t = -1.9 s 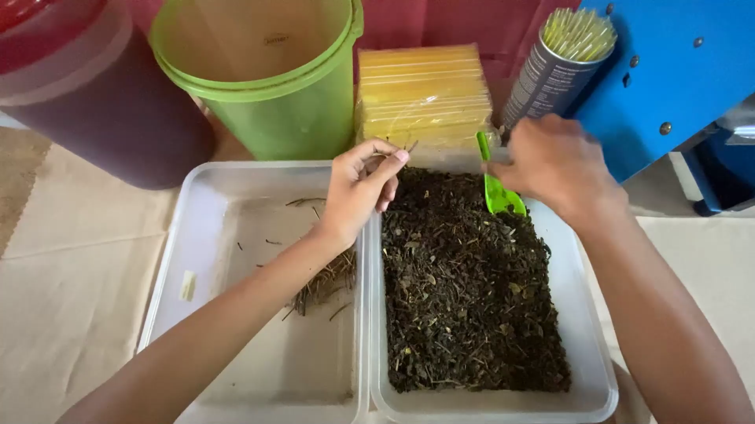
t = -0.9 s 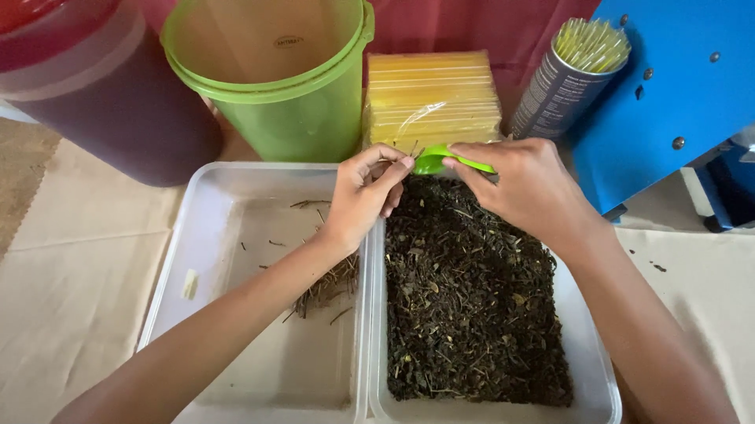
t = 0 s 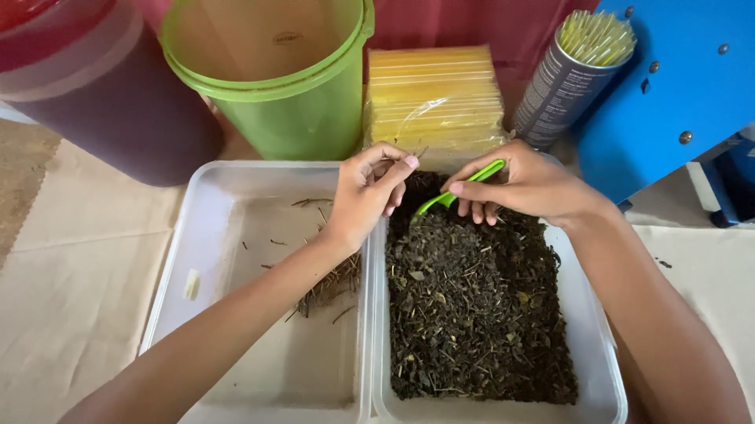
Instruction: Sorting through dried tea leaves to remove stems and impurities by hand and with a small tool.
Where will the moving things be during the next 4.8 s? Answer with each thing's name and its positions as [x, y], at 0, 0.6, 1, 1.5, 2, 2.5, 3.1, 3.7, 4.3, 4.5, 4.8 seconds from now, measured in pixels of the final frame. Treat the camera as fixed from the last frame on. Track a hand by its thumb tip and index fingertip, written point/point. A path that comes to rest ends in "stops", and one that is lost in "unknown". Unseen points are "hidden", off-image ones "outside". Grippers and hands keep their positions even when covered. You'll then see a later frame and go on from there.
green plastic spoon: [455, 192] [508, 295] [454, 409] [449, 395] [434, 363] [449, 316] [484, 253] [530, 210] [548, 222] [548, 216] [530, 209]
small bunch of tea stems: [412, 155] [416, 156] [418, 156] [418, 156] [419, 158] [419, 158] [419, 160] [418, 160] [427, 170] [433, 170] [438, 178]
left hand: [415, 159]/[416, 168] [417, 164]/[418, 172] [420, 164]/[422, 174] [422, 165]/[422, 176] [420, 167]/[422, 177] [420, 168]/[420, 179] [421, 169]/[420, 179] [418, 169]/[419, 180] [431, 179]/[431, 180] [437, 180]/[436, 179] [447, 185]/[446, 182]
right hand: [452, 196]/[442, 195] [540, 307]/[492, 298] [493, 396]/outside [475, 399]/[499, 394] [504, 357]/[504, 389] [493, 321]/[509, 353] [508, 273]/[506, 275] [556, 224]/[541, 209] [566, 224]/[561, 206] [543, 202]/[538, 182] [486, 204]/[480, 160]

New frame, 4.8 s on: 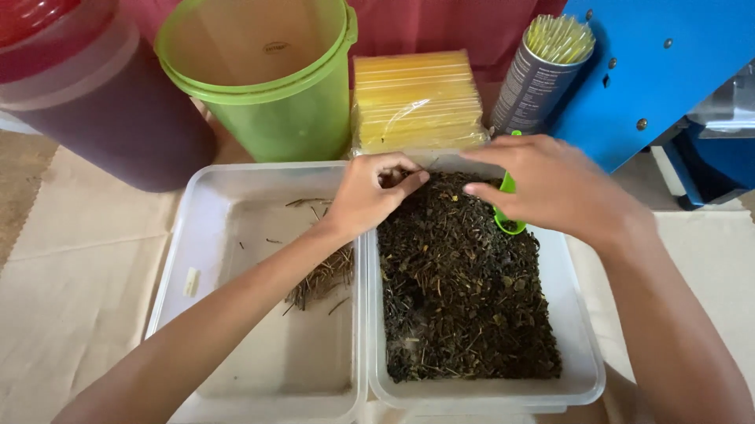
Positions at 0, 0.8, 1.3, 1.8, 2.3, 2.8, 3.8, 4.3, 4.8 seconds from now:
small bunch of tea stems: [421, 171] [328, 219] hidden hidden hidden hidden hidden hidden hidden
left hand: [429, 176]/[429, 174] [319, 230]/[324, 216] [366, 232]/[371, 222] [424, 277]/[408, 272] [429, 226]/[430, 223] [423, 194]/[431, 186] [426, 215]/[432, 197] [430, 216]/[434, 197] [426, 211]/[434, 199]
right hand: [465, 191]/[459, 152] [337, 221]/[333, 221] [387, 202]/[391, 185] [446, 261]/[455, 252] [428, 299]/[425, 287] [440, 257]/[424, 253] [451, 203]/[441, 195] [450, 204]/[440, 203] [450, 205]/[438, 206]

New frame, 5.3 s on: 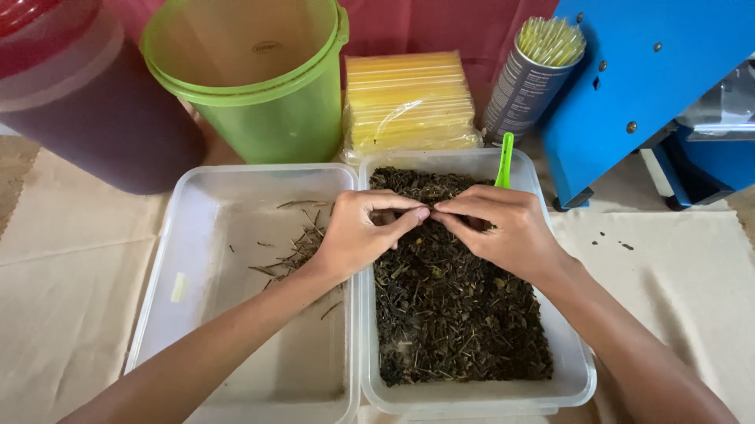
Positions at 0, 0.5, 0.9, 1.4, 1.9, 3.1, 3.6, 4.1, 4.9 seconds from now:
green plastic spoon: [503, 177] [503, 177] [503, 177] [503, 187] [498, 192] [502, 218] [506, 242] [502, 214] [481, 189]
right hand: [443, 211]/[433, 210] [477, 171]/[468, 162] [468, 182]/[457, 178] [490, 168]/[498, 169] [489, 184]/[499, 140] [514, 237]/[483, 194] [494, 234]/[482, 206] [505, 191]/[510, 145] [491, 177]/[502, 149]

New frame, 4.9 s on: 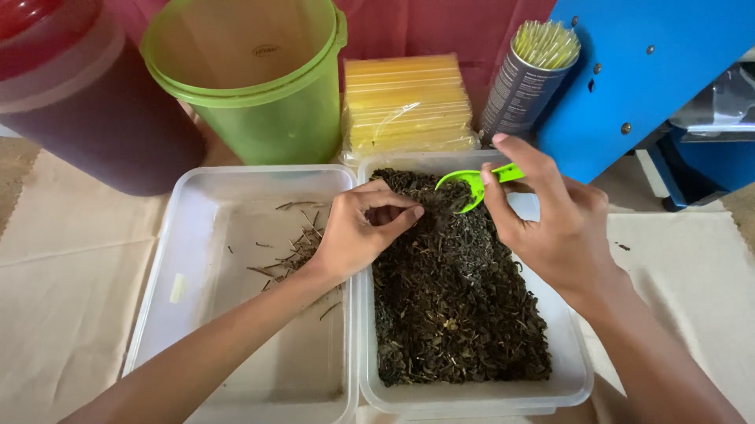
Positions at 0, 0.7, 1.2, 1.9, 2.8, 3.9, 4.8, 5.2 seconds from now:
green plastic spoon: [479, 183] [501, 205] [527, 298] [484, 240] [493, 183] [507, 219] [504, 233] [504, 233]
thin tea stem: [426, 208] [429, 209] [429, 209] [429, 207] [423, 206] [422, 199] [412, 186] [416, 188]
left hand: [418, 212]/[421, 207] [418, 211]/[423, 204] [417, 212]/[421, 205] [416, 209]/[418, 203] [415, 208]/[413, 207] [410, 198]/[411, 195] [398, 188]/[397, 191] [399, 189]/[398, 192]
right hand: [489, 175]/[500, 147] [502, 191]/[478, 163] [515, 280]/[522, 283] [487, 212]/[494, 210] [521, 166]/[523, 162] [511, 192]/[513, 161] [453, 205]/[449, 195] [429, 239]/[417, 223]

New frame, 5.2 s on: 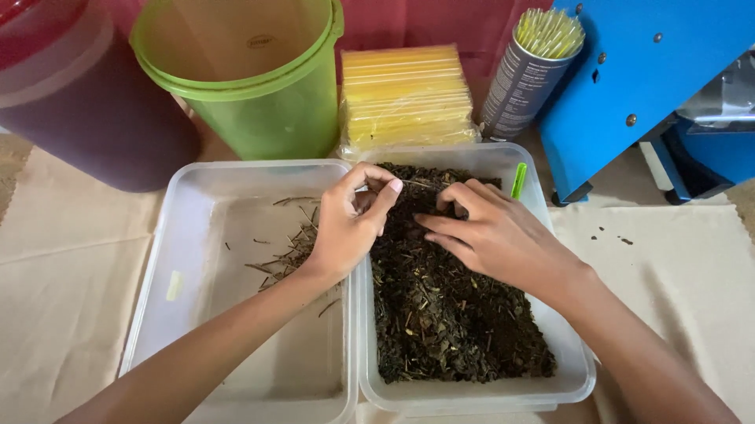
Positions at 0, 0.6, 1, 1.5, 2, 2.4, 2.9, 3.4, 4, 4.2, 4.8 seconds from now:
left hand: [399, 185]/[398, 188] [401, 186]/[400, 191] [402, 186]/[400, 189] [403, 187]/[400, 190] [398, 193]/[399, 195] [400, 194]/[402, 194] [407, 202]/[410, 194] [417, 218]/[429, 210] [418, 215]/[427, 209] [419, 215]/[428, 209] [424, 215]/[431, 204]
right hand: [430, 236]/[418, 219] [466, 198]/[465, 192] [453, 246]/[448, 193] [480, 222]/[462, 205] [477, 213]/[469, 212] [481, 206]/[474, 188] [474, 208]/[468, 196] [440, 223]/[429, 215] [442, 224]/[428, 209] [447, 214]/[436, 213] [447, 211]/[442, 217]

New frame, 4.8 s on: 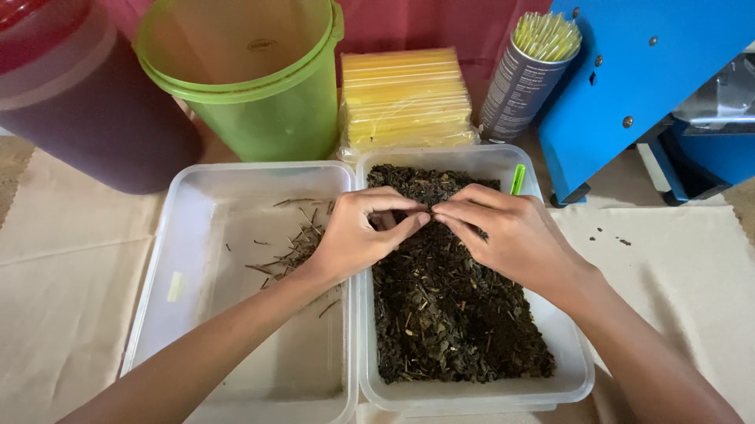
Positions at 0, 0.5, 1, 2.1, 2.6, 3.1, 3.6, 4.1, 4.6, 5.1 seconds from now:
green plastic spoon: [517, 185] [517, 185] [517, 185] [517, 185] [517, 185] [517, 185] [517, 185] [507, 223] [502, 232] [504, 239]
left hand: [423, 215]/[430, 205] [420, 216]/[425, 210] [411, 200]/[415, 210] [427, 229]/[427, 225] [424, 228]/[427, 225] [423, 229]/[428, 223] [424, 227]/[431, 223] stops
right hand: [446, 211]/[441, 218] [466, 203]/[455, 198] [478, 236]/[471, 232] [443, 225]/[431, 191] [448, 225]/[445, 215] [449, 224]/[444, 226] [448, 222]/[444, 210] [504, 219]/[496, 181] [517, 243]/[487, 205] [503, 242]/[515, 239]

